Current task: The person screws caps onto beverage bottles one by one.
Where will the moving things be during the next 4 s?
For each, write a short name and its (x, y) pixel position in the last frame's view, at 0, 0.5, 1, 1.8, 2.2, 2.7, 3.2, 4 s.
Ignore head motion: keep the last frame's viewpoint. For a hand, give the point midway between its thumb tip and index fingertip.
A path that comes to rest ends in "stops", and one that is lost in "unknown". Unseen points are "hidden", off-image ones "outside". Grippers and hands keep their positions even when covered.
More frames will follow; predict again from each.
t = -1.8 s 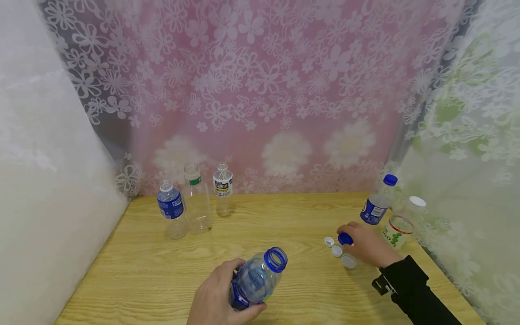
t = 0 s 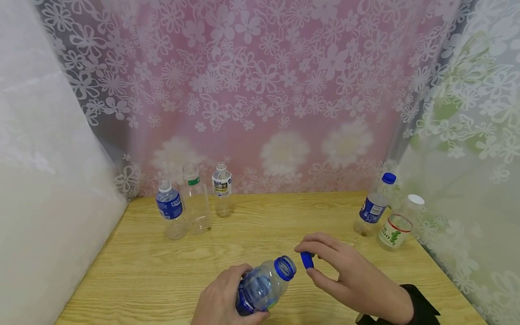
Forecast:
wide-mouth blue-tinted bottle: (262, 287) (265, 290) (265, 292) (265, 297) (264, 301) (265, 304) stops
large blue bottle cap: (307, 260) (300, 263) (294, 270) (295, 280) (294, 284) (298, 287) (303, 287) (301, 294)
left hand: (266, 288) (268, 289) (269, 292) (269, 297) (268, 301) (269, 303) stops
right hand: (304, 261) (305, 268) (296, 271) (297, 284) (296, 288) (301, 291) (302, 289) (304, 297)

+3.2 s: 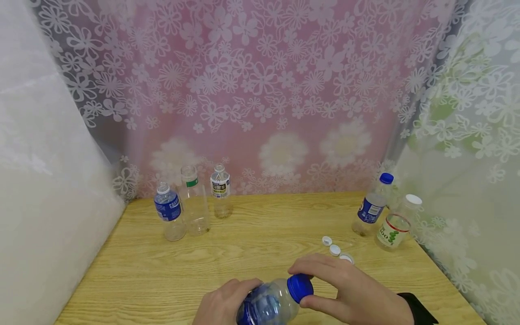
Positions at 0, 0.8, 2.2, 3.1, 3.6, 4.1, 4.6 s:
wide-mouth blue-tinted bottle: (267, 305) (266, 307) (270, 305) (271, 302) (270, 300) (282, 283) (341, 246)
large blue bottle cap: (301, 287) (300, 295) (304, 286) (303, 280) (300, 280) (321, 255) (371, 215)
left hand: (272, 304) (271, 305) (273, 305) (274, 302) (274, 301) (273, 294) (269, 293)
right hand: (300, 290) (302, 298) (298, 286) (296, 279) (292, 279) (314, 252) (366, 212)

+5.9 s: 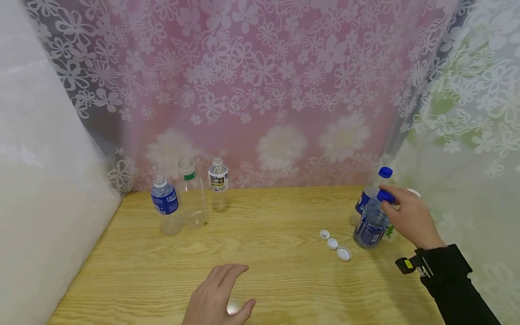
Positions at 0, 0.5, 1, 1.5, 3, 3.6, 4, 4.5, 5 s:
left hand: (256, 284) (255, 283) (253, 280) (249, 275) (235, 263) (206, 246) (178, 229) (160, 213) (160, 202)
right hand: (385, 193) (388, 195) (386, 198) (359, 214) (312, 271) (308, 274) (309, 274) (310, 274) (314, 274)

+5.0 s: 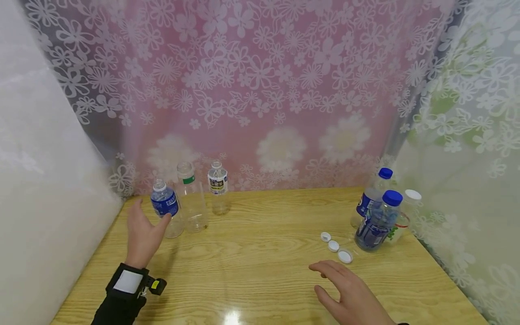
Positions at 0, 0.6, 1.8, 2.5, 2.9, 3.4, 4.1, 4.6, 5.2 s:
clear bottle with blue label and white neck: (167, 208) (167, 208) (166, 221) (195, 230) (215, 249) (229, 263) (235, 269) (238, 272) (237, 274)
left hand: (159, 205) (164, 202) (168, 216) (201, 223) (222, 242) (237, 257) (245, 264) stops
right hand: (312, 277) (315, 278) (312, 281) (314, 280) (317, 280) (324, 268) (330, 252) (332, 243) (332, 246)

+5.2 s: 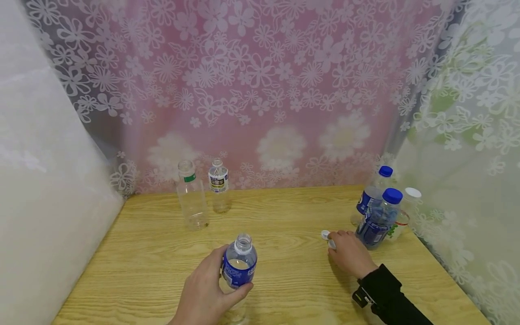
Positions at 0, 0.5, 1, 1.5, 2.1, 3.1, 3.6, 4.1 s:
clear bottle with blue label and white neck: (238, 271) (239, 272) (242, 274) (245, 277) (255, 282) (260, 288) stops
white bottle cap with blue top: (331, 244) (330, 244) (328, 244) (320, 243) (298, 245) (281, 263) (279, 274) (283, 276)
left hand: (247, 264) (248, 265) (251, 266) (256, 269) (264, 277) (270, 284) stops
right hand: (332, 244) (332, 245) (325, 242) (316, 242) (296, 243) (280, 265) (276, 273) (281, 276)

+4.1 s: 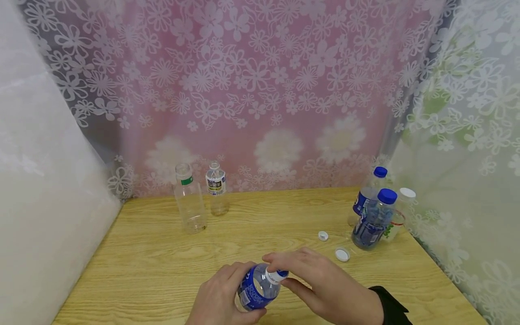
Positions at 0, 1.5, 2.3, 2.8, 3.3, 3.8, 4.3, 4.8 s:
clear bottle with blue label and white neck: (256, 291) (256, 295) (259, 294) (257, 297) (258, 297) (262, 298) stops
white bottle cap with blue top: (278, 274) (279, 280) (283, 280) (281, 284) (281, 285) (287, 285) stops
left hand: (267, 286) (268, 291) (269, 291) (268, 294) (268, 294) (272, 296) stops
right hand: (277, 275) (284, 286) (283, 281) (282, 286) (281, 287) (281, 284) (279, 279) (281, 289)

